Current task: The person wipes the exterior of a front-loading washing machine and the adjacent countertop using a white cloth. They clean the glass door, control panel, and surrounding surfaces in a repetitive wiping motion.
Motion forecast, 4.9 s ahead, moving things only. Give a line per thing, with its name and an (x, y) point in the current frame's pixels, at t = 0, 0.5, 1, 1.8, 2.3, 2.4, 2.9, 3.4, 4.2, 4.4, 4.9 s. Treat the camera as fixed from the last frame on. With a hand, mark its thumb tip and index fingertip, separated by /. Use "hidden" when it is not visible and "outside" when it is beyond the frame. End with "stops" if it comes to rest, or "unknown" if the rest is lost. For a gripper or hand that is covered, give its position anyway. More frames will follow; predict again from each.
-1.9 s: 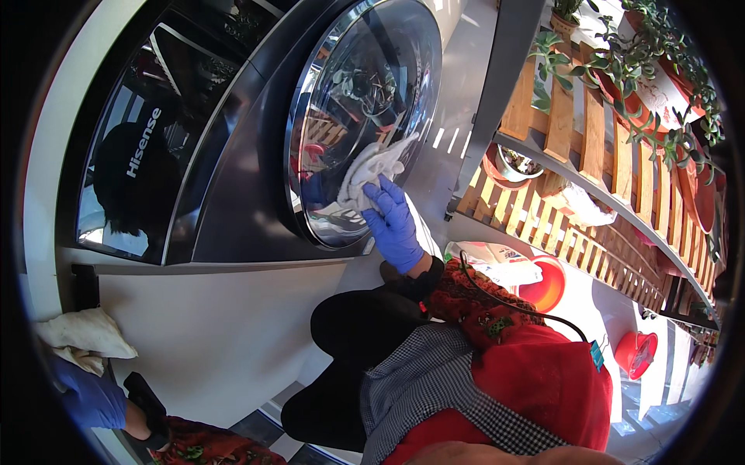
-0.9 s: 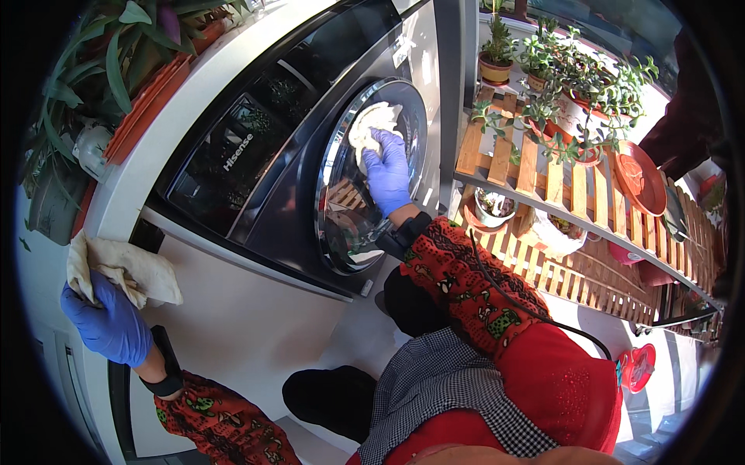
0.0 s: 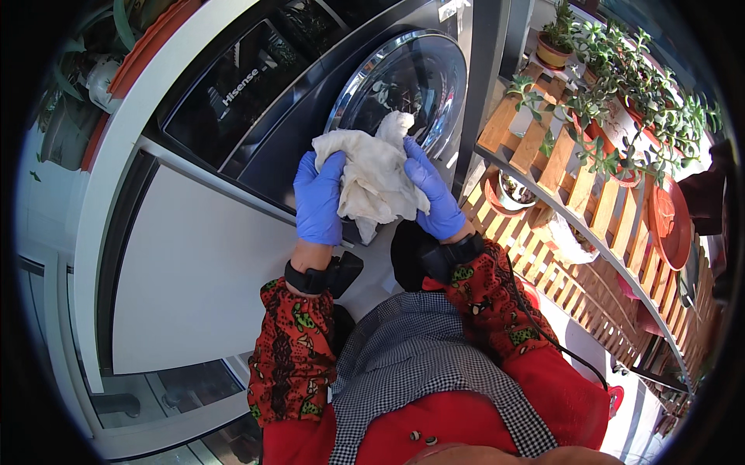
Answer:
white cloth: (396, 128) (377, 190) (331, 59) (413, 23) (433, 23) (438, 25) (438, 9) outside (419, 4) (431, 21) (453, 47)
off-white cloth: (370, 177) (422, 200) (419, 206) (435, 203) (456, 206) (454, 209) (444, 203) (426, 203) (421, 207) (423, 203) (445, 207)
left hand: (339, 151)/(337, 142) (378, 172)/(379, 160) (386, 47)/(392, 25) (447, 44)/(449, 35) (462, 27)/(464, 20) (465, 24)/(467, 18) (456, 23)/(459, 19) (450, 19)/(451, 16) (450, 28)/(449, 25) (458, 38)/(456, 34) (470, 64)/(469, 57)
right hand: (410, 155)/(401, 136) (423, 184)/(408, 165) (440, 193)/(430, 185) (451, 195)/(445, 188) (456, 201)/(453, 190) (456, 203)/(453, 193) (455, 197)/(450, 196) (449, 202)/(444, 198) (446, 205)/(438, 202) (451, 201)/(443, 193) (454, 203)/(448, 194)

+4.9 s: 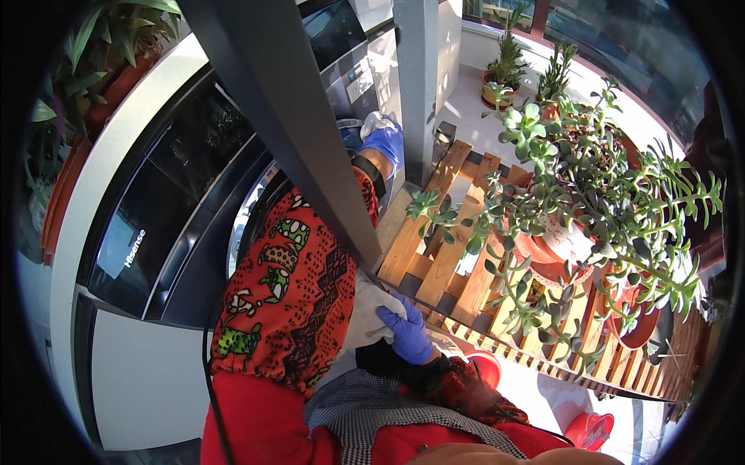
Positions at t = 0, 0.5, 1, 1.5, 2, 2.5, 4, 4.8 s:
white cloth: (376, 124) (389, 173) (369, 201) (349, 230) (331, 258) (356, 211) (324, 297) (250, 243)
off-white cloth: (372, 314) (383, 319) (366, 328) (381, 318) (372, 317) (390, 313) (368, 312) (346, 316)
left hand: (395, 142)/(395, 133) (400, 180)/(401, 170) (360, 250)/(362, 239) (382, 167)/(380, 143) (351, 260)/(351, 247) (380, 208)/(375, 195) (328, 311)/(334, 300) (263, 277)/(259, 262)
right hand: (381, 310)/(375, 298) (384, 316)/(379, 306) (388, 314)/(385, 297) (391, 313)/(391, 293) (401, 308)/(397, 293) (402, 311)/(399, 294) (395, 308)/(392, 289) (367, 311)/(363, 296)

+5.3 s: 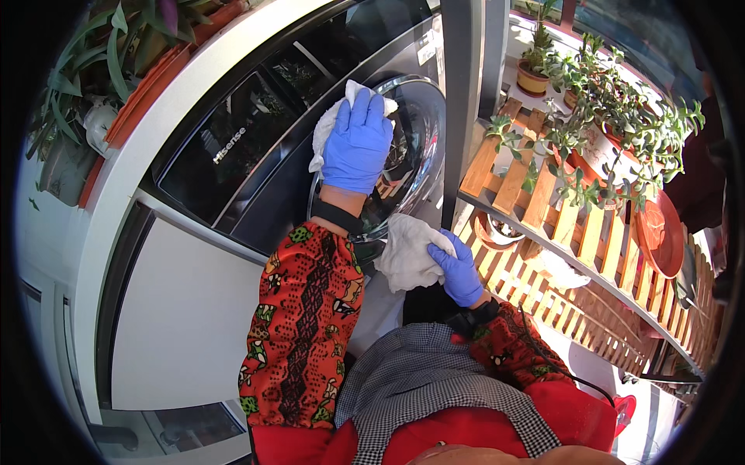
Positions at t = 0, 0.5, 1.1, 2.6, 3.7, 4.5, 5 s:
white cloth: (340, 119) (348, 102) (340, 104) hidden outside (129, 135) (160, 110)
off-white cloth: (411, 252) (414, 254) (415, 255) (426, 250) (418, 250) (408, 252) (406, 252)
stack of orange plant saucers: (147, 96) (147, 96) (147, 96) (147, 96) (147, 96) (147, 96) (180, 41)
left hand: (373, 138)/(375, 125) (390, 109)/(394, 102) (386, 112)/(390, 106) (411, 65)/(408, 60) (281, 14)/(283, 7) (115, 154)/(105, 104) (156, 102)/(160, 48)
right hand: (431, 247)/(428, 241) (434, 251)/(431, 242) (439, 254)/(437, 243) (446, 248)/(442, 236) (437, 245)/(435, 237) (427, 247)/(423, 239) (424, 247)/(420, 236)

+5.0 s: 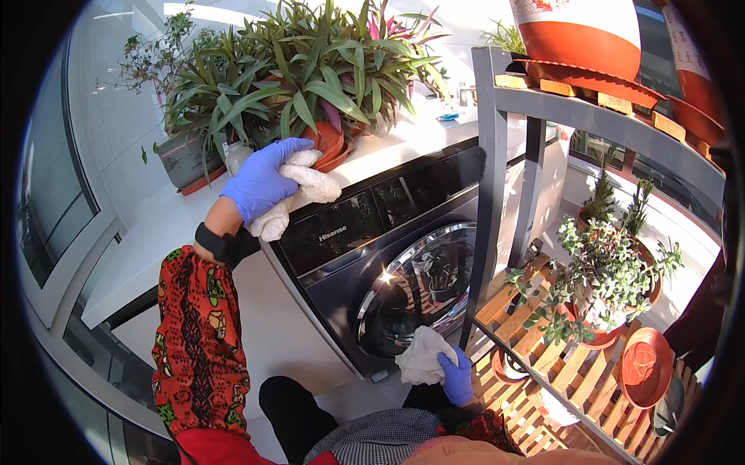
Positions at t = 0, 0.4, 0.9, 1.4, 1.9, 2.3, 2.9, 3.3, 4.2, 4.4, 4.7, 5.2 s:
white cloth: (298, 186) (380, 158) (419, 196) (205, 201) (182, 223) stops
off-white cloth: (424, 356) (427, 356) (430, 355) (426, 354) (400, 306) (269, 182) (295, 159) (310, 164) (346, 192) (380, 179) (258, 250) (284, 238)
stack of orange plant saucers: (324, 146) (408, 123) (417, 119) stops
left hand: (297, 180)/(310, 143) (378, 143)/(398, 125) (397, 181)/(414, 159) (189, 193)/(188, 169) (179, 242)/(164, 212) (179, 245)/(175, 222) (179, 244)/(175, 224) (178, 246)/(175, 225) (180, 236)/(176, 225) (180, 237)/(174, 226) (177, 243)/(172, 228) (177, 243)/(169, 228)
right hand: (439, 356)/(440, 347) (442, 356)/(441, 350) (447, 354)/(446, 349) (443, 353)/(442, 348) (425, 301)/(428, 282) (298, 183)/(284, 178) (304, 164)/(300, 163) (335, 161)/(325, 159) (350, 232)/(334, 209) (360, 211)/(356, 189) (274, 276)/(254, 265) (304, 261)/(291, 249)

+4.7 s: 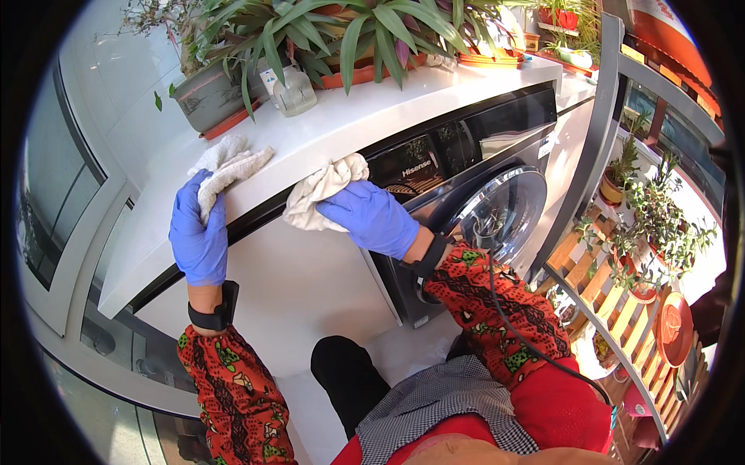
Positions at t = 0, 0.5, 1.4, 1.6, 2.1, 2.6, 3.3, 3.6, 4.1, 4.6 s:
white cloth: (231, 166) (228, 165) (406, 130) (378, 154) (390, 169) (384, 166) (413, 155) (388, 168) (379, 173) (433, 148)
off-white cloth: (321, 192) (354, 176) (479, 158) (469, 208) (438, 293) (437, 296) (446, 296) (441, 295) (443, 302) (437, 305)
left hand: (217, 192)/(209, 175) (216, 193)/(205, 175) (412, 171)/(419, 143) (376, 200)/(384, 164) (375, 209)/(375, 167) (369, 200)/(375, 157) (390, 179)/(401, 146) (362, 185)/(371, 146) (353, 194)/(360, 156) (407, 172)/(415, 139)
right hand: (342, 221)/(319, 210) (379, 202)/(365, 188) (481, 191)/(477, 171) (482, 236)/(480, 219) (460, 305)/(454, 293) (460, 304)/(454, 291) (463, 302)/(459, 289) (456, 302)/(454, 286) (457, 304)/(456, 289) (454, 306)/(452, 292)

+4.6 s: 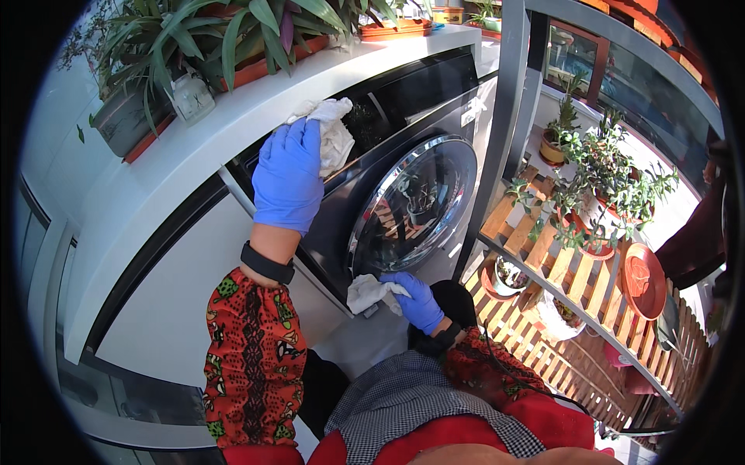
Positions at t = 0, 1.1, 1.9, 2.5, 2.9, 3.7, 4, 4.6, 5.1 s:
white cloth: (329, 131) (272, 170) (274, 172) (271, 179) (265, 195) (304, 140) (308, 128) (366, 98) (418, 72)
off-white cloth: (372, 294) (381, 295) (376, 299) (384, 288) (333, 290) (275, 307) (275, 314) (268, 326) (270, 325)
left hand: (308, 162)/(309, 125) (259, 201)/(254, 152) (269, 199)/(253, 150) (283, 218)/(249, 165) (340, 294)/(293, 248) (268, 302)/(257, 291) (267, 309)/(257, 299) (263, 320)/(253, 311) (263, 320)/(256, 310)
right hand: (391, 292)/(386, 278) (403, 289)/(393, 279) (397, 289)/(388, 280) (397, 278)/(393, 258) (332, 274)/(325, 249) (316, 133)/(302, 118) (320, 140)/(305, 116) (381, 109)/(366, 91) (423, 82)/(413, 69)

